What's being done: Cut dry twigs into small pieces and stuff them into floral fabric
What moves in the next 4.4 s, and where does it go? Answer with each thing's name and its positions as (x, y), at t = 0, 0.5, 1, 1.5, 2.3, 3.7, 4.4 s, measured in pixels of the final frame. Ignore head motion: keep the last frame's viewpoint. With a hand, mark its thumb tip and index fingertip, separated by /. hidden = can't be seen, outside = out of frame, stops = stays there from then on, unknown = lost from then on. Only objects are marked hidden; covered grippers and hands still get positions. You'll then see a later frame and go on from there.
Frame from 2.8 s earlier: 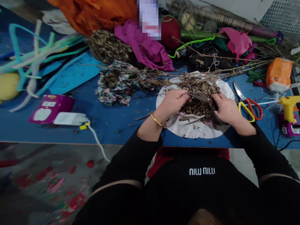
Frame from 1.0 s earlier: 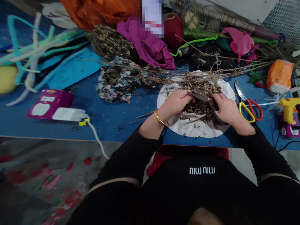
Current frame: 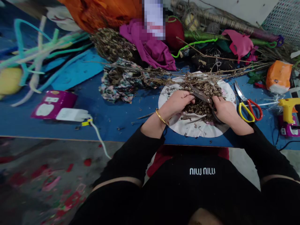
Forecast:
black-handled scissors: (210, 102) (210, 100) (211, 100) (210, 100) (211, 102) (223, 104) (224, 105)
small bunch of thin dry twigs: (153, 114) (151, 114) (155, 110) (153, 114) (190, 96) (198, 86) hidden
left hand: (192, 97)/(192, 104) (193, 98)/(195, 102) (193, 96)/(189, 102) (194, 97)/(192, 104) (194, 96)/(191, 104) (196, 93)/(198, 91) (185, 80)/(186, 76)
right hand: (213, 106)/(213, 102) (213, 107)/(211, 98) (214, 105)/(213, 100) (214, 107)/(212, 100) (212, 106)/(212, 100) (226, 108)/(230, 99) (219, 89)/(215, 90)

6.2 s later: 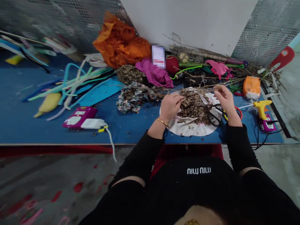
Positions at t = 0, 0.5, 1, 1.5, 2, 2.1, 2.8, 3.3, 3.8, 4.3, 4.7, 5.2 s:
long brown dry branch: (195, 77) (195, 77) (195, 77) (195, 77) (195, 77) (195, 77) (201, 70) outside outside (216, 79) (201, 95) (211, 93)
left hand: (184, 98)/(184, 100) (184, 99)/(184, 103) (183, 100)/(185, 102) (183, 101)/(184, 101) (187, 102)/(186, 104) (187, 103)/(187, 104) (186, 103)/(186, 105) (188, 103)/(187, 105) (193, 106)/(187, 108) (169, 78)/(166, 65) (174, 76)/(176, 87) (192, 99)/(187, 96)
right hand: (214, 92)/(214, 92) (213, 92)/(211, 93) (208, 100)/(204, 102) (258, 45)/(257, 46) (221, 76)/(220, 77) (222, 75)/(221, 77) (215, 71)/(214, 73) outside outside (257, 78)/(250, 78) (247, 93)/(241, 91) (241, 97)/(237, 96)

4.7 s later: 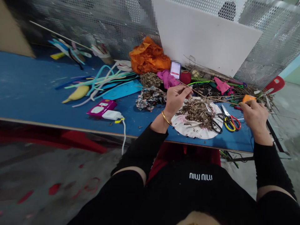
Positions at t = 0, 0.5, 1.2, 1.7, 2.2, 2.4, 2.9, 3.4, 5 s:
long brown dry branch: (213, 100) (218, 101) (227, 100) (205, 104) (205, 102) (198, 99) (191, 99) (188, 102) (197, 103)
left hand: (193, 86)/(192, 94) (199, 106)/(195, 103) (199, 105)/(198, 108) (208, 111)/(207, 114) unknown
right hand: (244, 106)/(239, 105) (239, 108)/(236, 108) (230, 99)/(228, 97) (209, 89)/(188, 88) (204, 90)/(198, 89) (245, 52)/(249, 53) (236, 72)/(239, 72) (217, 119)/(219, 113) (205, 108)/(204, 106)

